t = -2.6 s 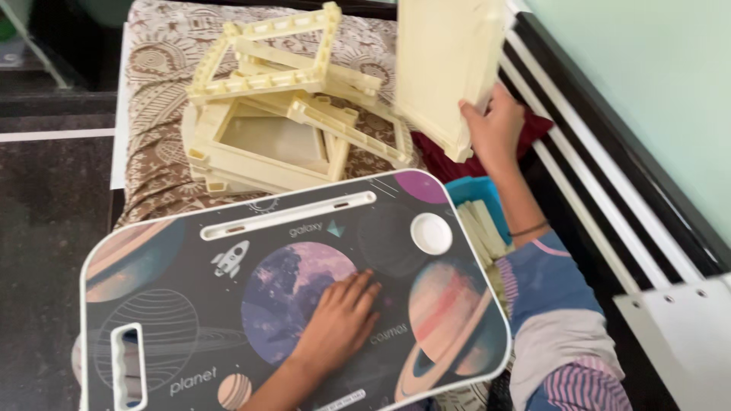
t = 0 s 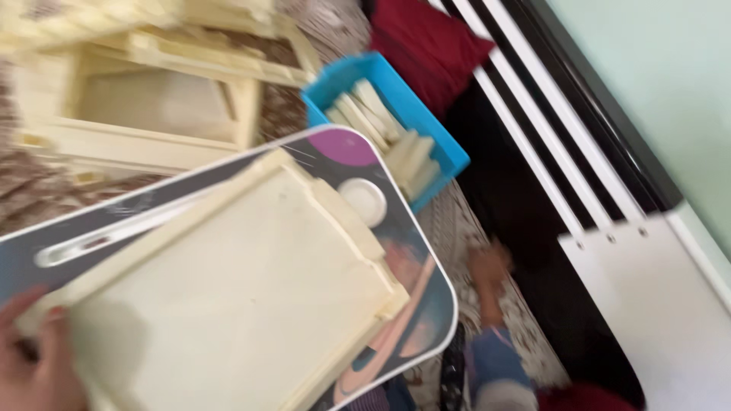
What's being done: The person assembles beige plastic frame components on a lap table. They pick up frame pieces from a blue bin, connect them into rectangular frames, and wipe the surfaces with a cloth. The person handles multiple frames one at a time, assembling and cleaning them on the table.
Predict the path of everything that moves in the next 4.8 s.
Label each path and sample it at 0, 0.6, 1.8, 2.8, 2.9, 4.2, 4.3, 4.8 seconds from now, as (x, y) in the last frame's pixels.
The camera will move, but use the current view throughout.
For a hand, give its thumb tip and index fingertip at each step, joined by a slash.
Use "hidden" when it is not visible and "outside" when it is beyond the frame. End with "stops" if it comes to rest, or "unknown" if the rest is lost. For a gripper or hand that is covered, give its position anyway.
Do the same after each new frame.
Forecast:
beige solid plastic tray: (223, 303) (264, 326) (251, 292) (254, 280) (254, 279) (275, 296) (276, 288) (249, 278)
small pink striped cloth: hidden (452, 217) (290, 158) (285, 139) (288, 142) (122, 330) (121, 319) (171, 386)
left hand: (50, 331)/(34, 319) (113, 300)/(95, 269) (138, 312)/(117, 282) (137, 332)/(133, 284) (135, 330)/(132, 285) (110, 305)/(121, 279) (114, 277)/(132, 263) (106, 268)/(80, 268)
right hand: (467, 238)/(492, 235) (428, 216)/(445, 210) (313, 177)/(297, 144) (290, 151)/(285, 137) (291, 151)/(287, 136) (146, 332)/(114, 325) (152, 337)/(114, 333) (221, 379)/(177, 385)

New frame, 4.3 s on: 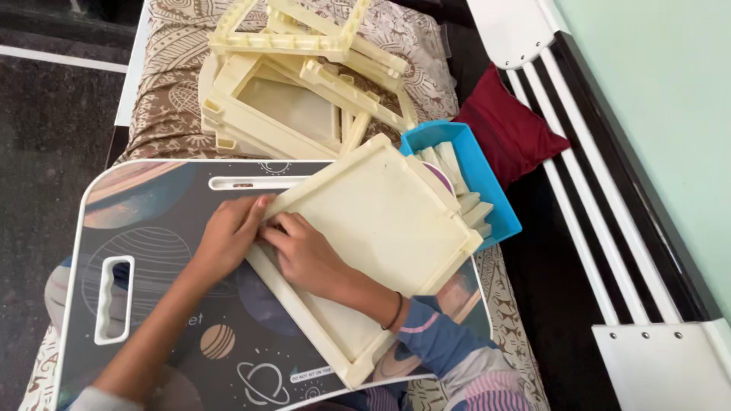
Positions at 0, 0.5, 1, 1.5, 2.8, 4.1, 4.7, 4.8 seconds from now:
beige solid plastic tray: (363, 251) (346, 237) (339, 235) (320, 250) (336, 267) (343, 284) (329, 270) (334, 278)
small pink striped cloth: (265, 232) (283, 292) (311, 350) (266, 358) (394, 202) (385, 269) (314, 242) (301, 237)
left hand: (262, 203)/(268, 200) (262, 195)/(242, 190) (264, 193)/(245, 190) (250, 197)/(243, 184) (266, 203)/(270, 195) (243, 195)/(249, 194) (241, 245)/(209, 218) (235, 241)/(217, 216)
right hand: (278, 253)/(259, 240) (315, 301)/(289, 292) (339, 358)/(311, 349) (284, 360)/(266, 355) (399, 213)/(401, 204) (398, 285)/(384, 265) (325, 172)/(329, 168) (294, 189)/(292, 180)

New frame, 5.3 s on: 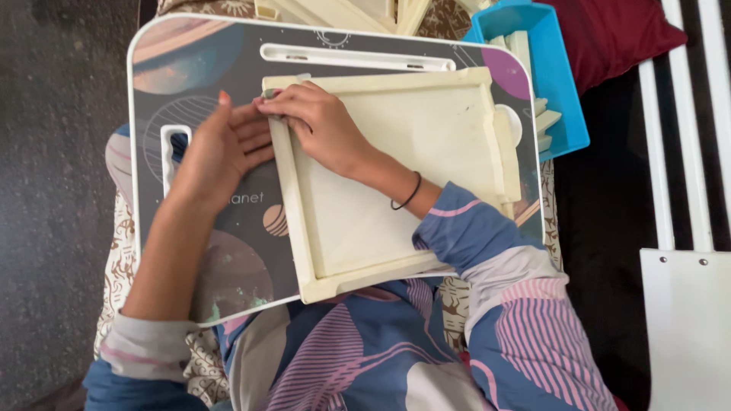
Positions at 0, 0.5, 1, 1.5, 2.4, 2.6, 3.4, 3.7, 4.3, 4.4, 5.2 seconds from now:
beige solid plastic tray: (391, 180) (380, 169) (355, 173) (358, 156) (388, 203) (389, 200) (401, 178) (397, 152) (390, 155) (390, 152) (413, 132)
small pink striped cloth: (270, 97) (296, 275) (348, 285) (506, 184) (514, 207) (523, 191) (504, 121) (469, 35) (416, 49) (381, 52) (309, 53)
left hand: (226, 94)/(270, 105) (268, 110)/(250, 104) (256, 112)/(233, 90) (273, 107)/(267, 116) (285, 113)/(257, 92) (293, 126)/(252, 102) (304, 180)/(282, 130) (304, 146)/(273, 97) (291, 99)/(286, 77) (293, 100)/(284, 76) (286, 93)/(287, 77)
right hand: (285, 119)/(257, 104) (315, 291)/(294, 288) (358, 299)/(344, 296) (514, 196)/(510, 178) (525, 207)/(516, 198) (523, 192)/(516, 186) (509, 120)/(500, 108) (482, 48)/(476, 35) (422, 59)/(410, 52) (390, 56)/(384, 55) (322, 59)/(310, 49)

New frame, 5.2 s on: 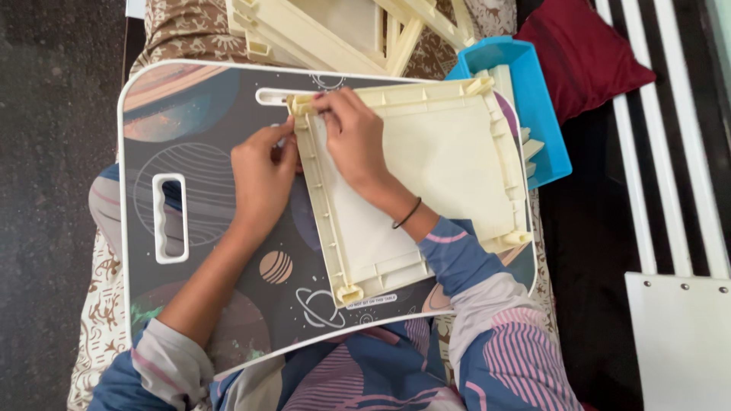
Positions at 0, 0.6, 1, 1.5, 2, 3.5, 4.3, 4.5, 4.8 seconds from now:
beige solid plastic tray: (417, 177) (408, 177) (412, 176) (405, 175) (399, 175) (376, 182) (387, 183) (389, 182) (396, 182)
small pink striped cloth: (319, 103) (305, 112) (322, 120) (320, 159) (317, 196) (391, 271) (500, 220) (508, 183) (474, 98)
left hand: (294, 138)/(294, 123) (297, 106)/(298, 92) (296, 116)/(299, 99) (295, 111)/(294, 98) (296, 114)/(294, 105) (326, 188)/(302, 158) (342, 184)/(322, 147) (349, 187)/(321, 145) (377, 217)/(373, 166)
right hand: (331, 108)/(320, 99) (317, 138)/(302, 125) (330, 137)/(320, 120) (316, 170)/(297, 161) (340, 228)/(321, 221) (398, 288)/(393, 277) (502, 234)/(495, 219) (521, 194)/(521, 179) (491, 103)/(484, 91)

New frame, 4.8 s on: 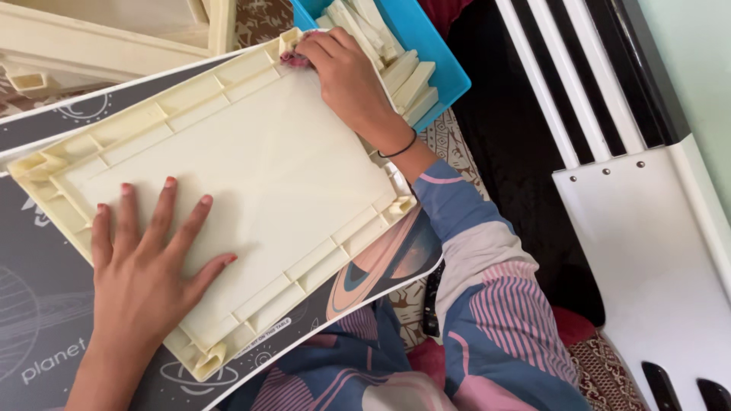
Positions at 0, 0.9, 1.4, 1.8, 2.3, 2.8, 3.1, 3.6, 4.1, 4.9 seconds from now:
beige solid plastic tray: (234, 200) (245, 196) (232, 213) (250, 216) (361, 190) (475, 206) (475, 223) (476, 242) (470, 238) (454, 207)
small pink striped cloth: (296, 57) (379, 158) (404, 173) (385, 144) (464, 189) (502, 230) (520, 250) (545, 277) (503, 287) (274, 33)
black remote control: (433, 303) (433, 303) (433, 303) (433, 303) (433, 303) (418, 301) (410, 300) (426, 312) (419, 341) hidden
left hand: (225, 252)/(191, 194) (238, 238)/(204, 187) (210, 243)/(186, 200) (152, 286)/(104, 250) (260, 240)/(235, 211) (413, 261)/(405, 229) (414, 347)/(405, 341) (431, 313)/(439, 302) (418, 324)/(420, 308) (191, 246)/(192, 209)
right hand: (322, 56)/(302, 44) (394, 159)/(382, 158) (425, 178)/(412, 163) (398, 136)/(394, 144) (473, 177)/(457, 166) (460, 173)/(449, 166) (475, 183)/(462, 174) (552, 279)/(538, 271) (517, 282)/(509, 278) outside

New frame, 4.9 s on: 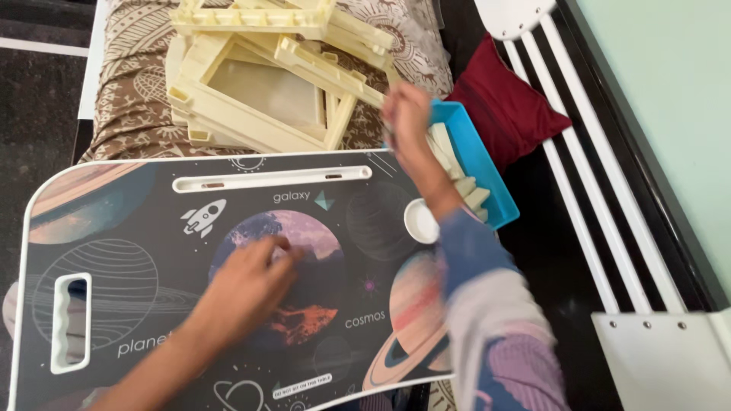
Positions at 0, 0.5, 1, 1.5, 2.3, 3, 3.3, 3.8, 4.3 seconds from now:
beige solid plastic tray: (505, 305) (498, 270) stops
small pink striped cloth: (391, 135) (324, 57) (312, 64) (354, 13) (528, 396) (302, 356) (434, 242) (460, 330) (413, 270)
beige open rectangular plastic frame: (257, 11) outside outside outside (326, 272) (255, 279) (258, 284) (282, 262) (307, 267)
left hand: (297, 288)/(307, 258) (287, 210)/(290, 205) (282, 205)/(286, 201) (287, 200)/(290, 198) (152, 189)/(209, 179) (102, 355)/(68, 373) (157, 376)/(143, 369) (193, 283)/(146, 233) (209, 284)/(170, 228)
right hand: (396, 100)/(389, 108) (335, 6)/(324, 36) (316, 16)/(310, 34) outside (471, 389)/(487, 327) (308, 383)/(317, 350) (394, 203)/(398, 193) (431, 282)/(429, 266) (416, 263)/(397, 230)

